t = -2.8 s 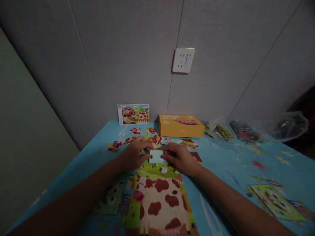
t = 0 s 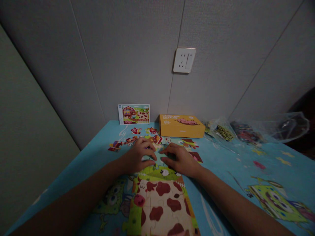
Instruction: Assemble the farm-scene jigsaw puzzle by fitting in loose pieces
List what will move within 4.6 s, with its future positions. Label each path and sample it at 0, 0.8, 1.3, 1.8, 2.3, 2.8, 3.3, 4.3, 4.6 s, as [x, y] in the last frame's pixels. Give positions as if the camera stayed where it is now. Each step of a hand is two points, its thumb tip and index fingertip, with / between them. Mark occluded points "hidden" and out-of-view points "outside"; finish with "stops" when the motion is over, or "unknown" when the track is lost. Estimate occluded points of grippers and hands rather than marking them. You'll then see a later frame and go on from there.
right hand: [163, 159]/[161, 155] [163, 158]/[160, 155] [164, 158]/[160, 155] [164, 158]/[160, 155] [164, 157]/[160, 154] [165, 161]/[159, 156] [173, 160]/[163, 163] [173, 159]/[161, 158] [172, 159]/[161, 160]

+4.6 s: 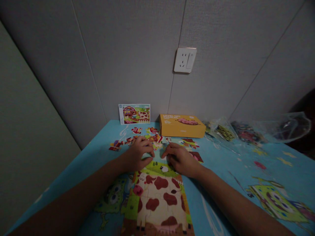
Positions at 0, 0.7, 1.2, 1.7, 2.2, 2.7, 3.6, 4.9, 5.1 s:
assembled cow puzzle section: [159, 187] [159, 187] [159, 187] [159, 187] [159, 187] [159, 187] [157, 186] [167, 188] [167, 188]
left hand: [152, 158]/[154, 159] [148, 151]/[151, 150] [151, 157]/[148, 151] [152, 158]/[148, 151] [152, 158]/[148, 151] [152, 158]/[149, 152] [148, 149]/[148, 151] [141, 143]/[139, 139] [143, 145]/[139, 140]
right hand: [173, 159]/[162, 159] [173, 154]/[169, 154] [170, 152]/[177, 153] [171, 152]/[175, 152] [171, 153]/[172, 150] [170, 155]/[173, 153] [153, 233]/[128, 208] [149, 203]/[148, 183] [151, 200]/[148, 185]

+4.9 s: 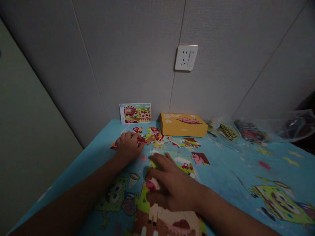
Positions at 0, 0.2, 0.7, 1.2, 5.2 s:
right hand: [150, 202]/[149, 182] [152, 200]/[149, 185] [156, 205]/[148, 186] [154, 228]/[142, 186] unknown

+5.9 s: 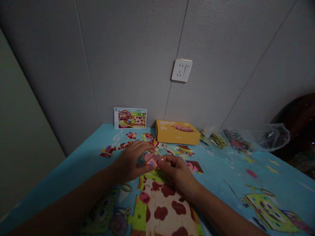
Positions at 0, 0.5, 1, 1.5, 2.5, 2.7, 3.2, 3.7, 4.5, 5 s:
pink and brown puzzle piece: [152, 159] [138, 164] [137, 166] [136, 156] hidden hidden hidden hidden hidden hidden
left hand: [154, 168]/[155, 151] [143, 156]/[147, 154] [139, 157]/[143, 159] [140, 161]/[142, 152] [125, 141]/[127, 138] [135, 148]/[134, 140] [134, 145]/[135, 134] [125, 137]/[129, 133] [122, 130]/[126, 127] [127, 145]/[127, 138]
right hand: [157, 161]/[162, 170] [153, 168]/[156, 176] [153, 170]/[156, 178] stops

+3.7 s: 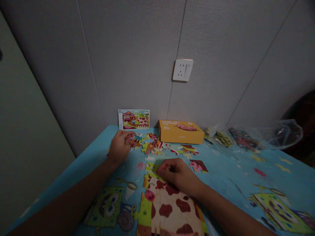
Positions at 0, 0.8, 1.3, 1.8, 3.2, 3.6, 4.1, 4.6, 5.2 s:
blue and orange farmer puzzle piece: [136, 141] [133, 139] [132, 142] [143, 176] [137, 181] stops
left hand: [130, 138]/[134, 133] [127, 131]/[130, 128] [132, 145]/[132, 139] [147, 161]/[147, 162] [145, 163]/[138, 167] [145, 170]/[139, 170] [144, 159]/[137, 164] [145, 175]/[140, 171] [143, 187]/[143, 174]
right hand: [157, 171]/[162, 178] [157, 171]/[161, 178] [157, 171]/[161, 178] [157, 170]/[161, 178] [157, 175]/[161, 182] [151, 202]/[145, 199] [150, 214]/[141, 206] [153, 210]/[146, 207] [155, 193]/[150, 197]

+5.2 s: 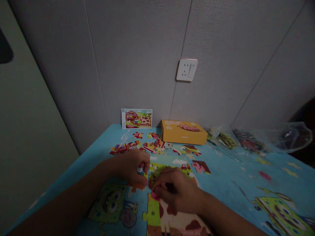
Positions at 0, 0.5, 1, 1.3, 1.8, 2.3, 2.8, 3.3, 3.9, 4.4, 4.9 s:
blue and orange farmer puzzle piece: [138, 180] [138, 183] [138, 183] [137, 182] [138, 170] [140, 162] hidden hidden hidden hidden hidden
pale blue and green puzzle piece: hidden hidden hidden hidden hidden hidden hidden hidden hidden [181, 147] [159, 158]
left hand: [145, 185]/[145, 172] [147, 180]/[143, 174] [144, 175]/[142, 173] [145, 177]/[141, 170] [141, 180]/[145, 167] [138, 169]/[143, 162] [148, 155]/[148, 144] [148, 154]/[149, 143] [146, 152]/[146, 143] [142, 154]/[144, 144] [147, 158]/[153, 147]
right hand: [158, 191]/[153, 196] [157, 181]/[156, 188] [160, 175]/[157, 180] [160, 173]/[159, 180] [160, 173]/[159, 180] [160, 174]/[158, 180] [160, 174]/[158, 180] [169, 161]/[165, 163] [179, 152]/[178, 144] [185, 149]/[181, 142] [161, 155]/[161, 155]

